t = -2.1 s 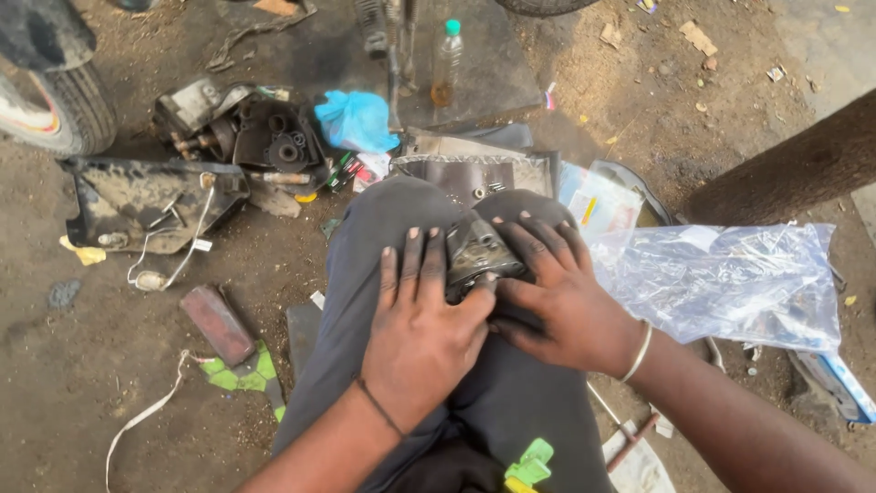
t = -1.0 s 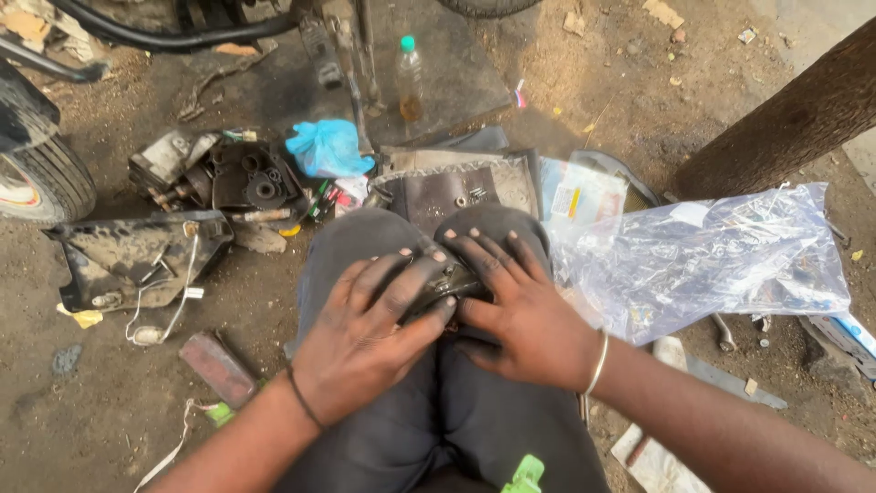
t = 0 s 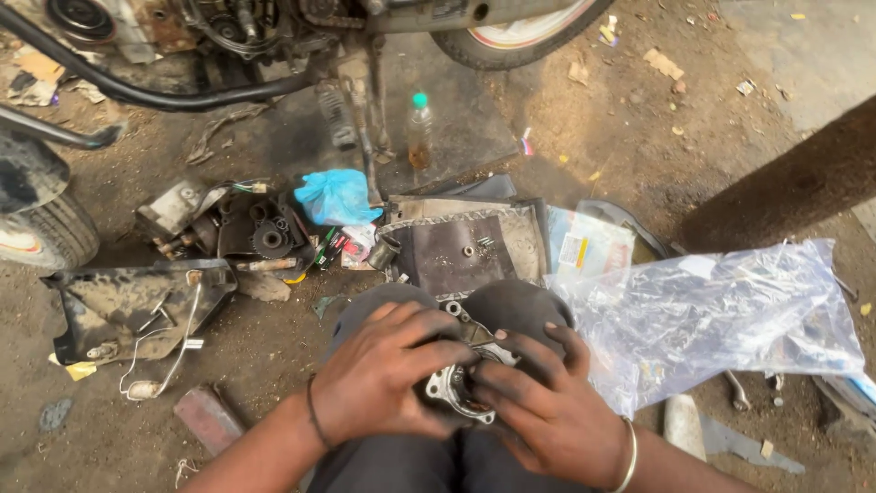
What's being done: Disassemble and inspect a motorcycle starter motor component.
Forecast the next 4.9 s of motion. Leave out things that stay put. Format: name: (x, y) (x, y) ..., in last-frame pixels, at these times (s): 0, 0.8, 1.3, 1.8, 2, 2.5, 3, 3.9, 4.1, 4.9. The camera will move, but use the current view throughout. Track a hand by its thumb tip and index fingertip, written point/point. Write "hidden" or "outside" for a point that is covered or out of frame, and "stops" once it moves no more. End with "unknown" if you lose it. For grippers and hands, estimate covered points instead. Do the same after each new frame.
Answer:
metal starter motor housing: (464, 364) (462, 360) (463, 357) (459, 361) (458, 359) (462, 361) (450, 348) (456, 364) stops
green plastic clip: hidden hidden hidden hidden hidden hidden hidden (462, 483) (474, 436) (492, 434)
left hand: (448, 425)/(463, 351) (467, 443)/(472, 407) (477, 438)/(484, 406) (465, 446)/(480, 413) (462, 443)/(479, 411) (461, 430)/(474, 404) outside outside/(452, 471) (492, 458)/(465, 446) (497, 449)/(491, 439)
right hand: (500, 428)/(480, 394) (498, 420)/(480, 391) (508, 413)/(484, 392) (504, 402)/(485, 397) (503, 402)/(483, 397) (510, 412)/(486, 394) (506, 400)/(482, 378) (500, 420)/(484, 392) (503, 419)/(482, 393) (508, 416)/(488, 395)

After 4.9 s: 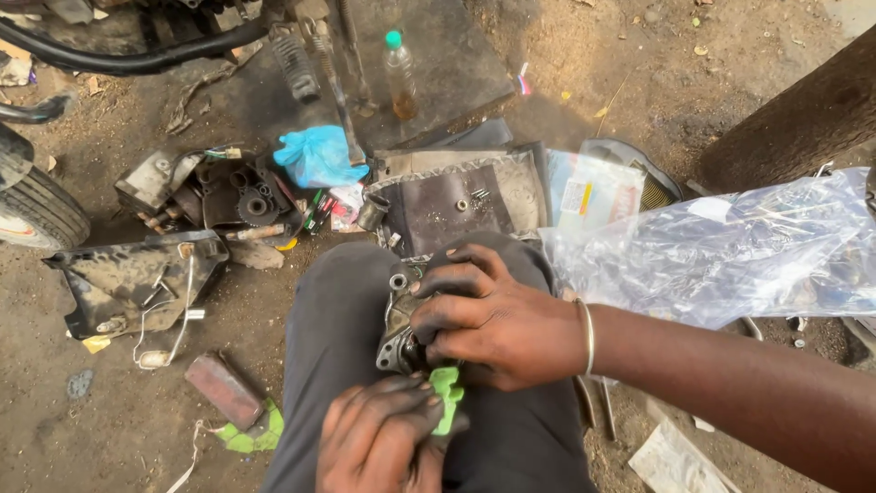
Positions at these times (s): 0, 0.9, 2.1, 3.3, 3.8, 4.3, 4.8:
metal starter motor housing: (404, 329) (405, 331) (416, 332) (431, 332) (359, 393) hidden hidden
green plastic clip: (445, 398) (447, 406) (450, 410) (450, 416) hidden hidden hidden
starter motor armature: hidden hidden hidden hidden (356, 270) (356, 270) (375, 265)
left hand: (444, 414)/(432, 406) (463, 410)/(440, 395) (417, 356)/(404, 328) (427, 356)/(388, 314) (315, 408)/(323, 358) (420, 453)/(403, 430) (419, 387)/(402, 373)
right hand: (466, 379)/(440, 359) (468, 383)/(441, 360) (474, 375)/(436, 370) (554, 381)/(554, 325) (510, 329)/(509, 319) (436, 307)/(428, 289) (383, 298)/(383, 273)

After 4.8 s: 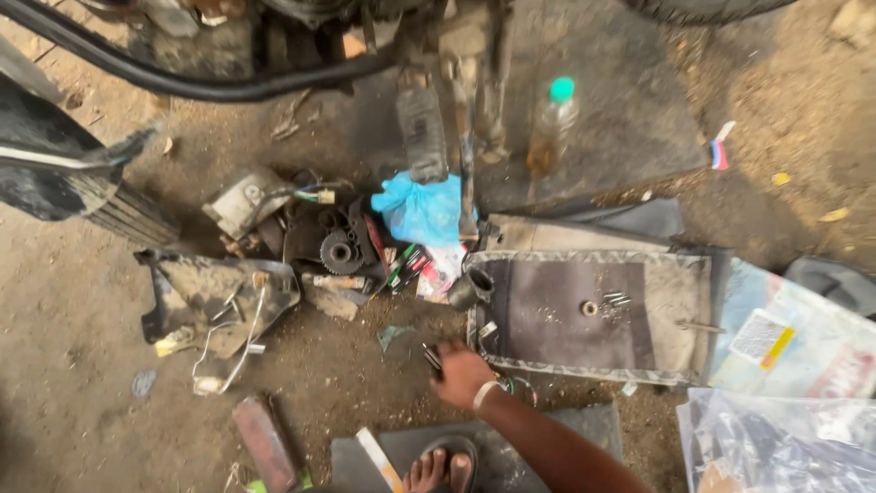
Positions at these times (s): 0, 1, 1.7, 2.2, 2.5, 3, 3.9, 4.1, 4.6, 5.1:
starter motor armature: (434, 360) hidden hidden hidden hidden outside outside outside outside outside
left hand: (452, 466)/(438, 440) outside/(398, 482) outside outside outside outside outside outside outside outside

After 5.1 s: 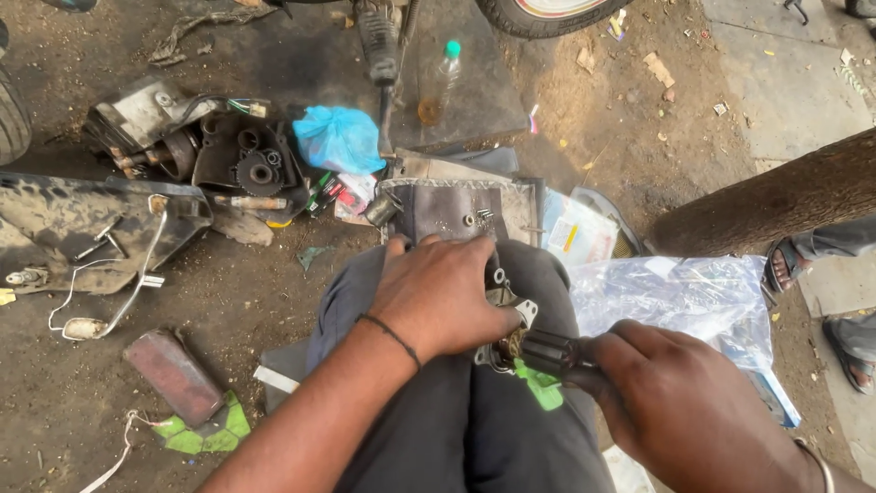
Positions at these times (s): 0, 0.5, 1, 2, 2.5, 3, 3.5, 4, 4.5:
starter motor armature: (547, 352) (541, 349) (551, 346) (550, 347) (554, 358) (549, 369) (553, 370) (558, 362) (566, 353)
left hand: (513, 321)/(484, 265) (514, 322)/(486, 265) (523, 319)/(489, 251) (494, 329)/(510, 229) (516, 346)/(512, 258) (529, 332)/(502, 268) (532, 335)/(503, 276) (527, 328)/(501, 271) (529, 310)/(501, 258)
right hand: (594, 390)/(601, 364) (575, 367)/(600, 370) (591, 365)/(604, 347) (606, 398)/(601, 369) (574, 400)/(595, 352) (549, 410)/(573, 363) (557, 406)/(559, 350) (572, 404)/(565, 349) (576, 387)/(570, 335)

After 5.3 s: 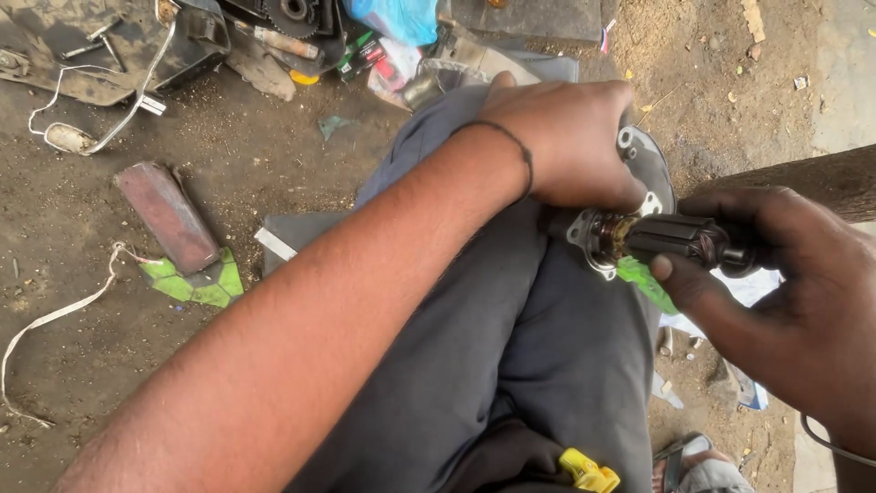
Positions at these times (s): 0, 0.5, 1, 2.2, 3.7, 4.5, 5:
metal starter motor housing: (612, 219) (595, 219) (605, 199) (604, 192) (634, 200) (627, 205) (621, 201)
green plastic clip: (645, 282) (645, 282) (645, 282) (695, 245) (663, 274) (665, 275) (657, 275)
starter motor armature: (675, 241) (712, 218) hidden outside (703, 321) (701, 322) (689, 316)
left hand: (632, 205)/(610, 122) (620, 187)/(611, 124) (615, 184)/(613, 108) (650, 161)/(589, 117) (616, 235)/(631, 196) (617, 234)/(618, 212) (605, 236)/(614, 209)
right hand: (661, 262)/(695, 207) (666, 237)/(698, 181) unknown

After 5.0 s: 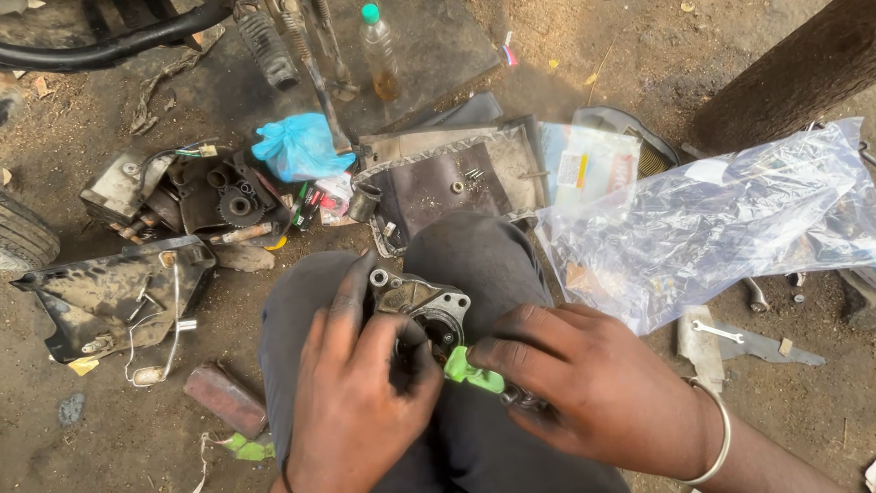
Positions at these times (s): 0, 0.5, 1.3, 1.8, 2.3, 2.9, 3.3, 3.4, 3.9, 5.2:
green plastic clip: (474, 371) (477, 369) (478, 367) (481, 366) (484, 370) (469, 382) (469, 416) (501, 450) (535, 464) (526, 457)
starter motor armature: (523, 397) (523, 396) (518, 405) (518, 412) (525, 404) (536, 417) (559, 447) (569, 455) (592, 472) hidden
left hand: (419, 352)/(405, 333) (420, 350)/(403, 338) (412, 339)/(399, 335) (431, 337)/(415, 318) (426, 356)/(414, 334) (436, 411)/(408, 354) (430, 400)/(393, 303) (424, 395)/(402, 316) (398, 364)/(406, 340) (414, 387)/(392, 334)
right hand: (519, 414)/(481, 359) (519, 417)/(482, 355) (509, 421)/(482, 365) (511, 420)/(479, 370) (518, 424)/(483, 371) (524, 429)/(480, 382) (530, 457)/(511, 408) (541, 460)/(532, 437) outside/(561, 441) unknown

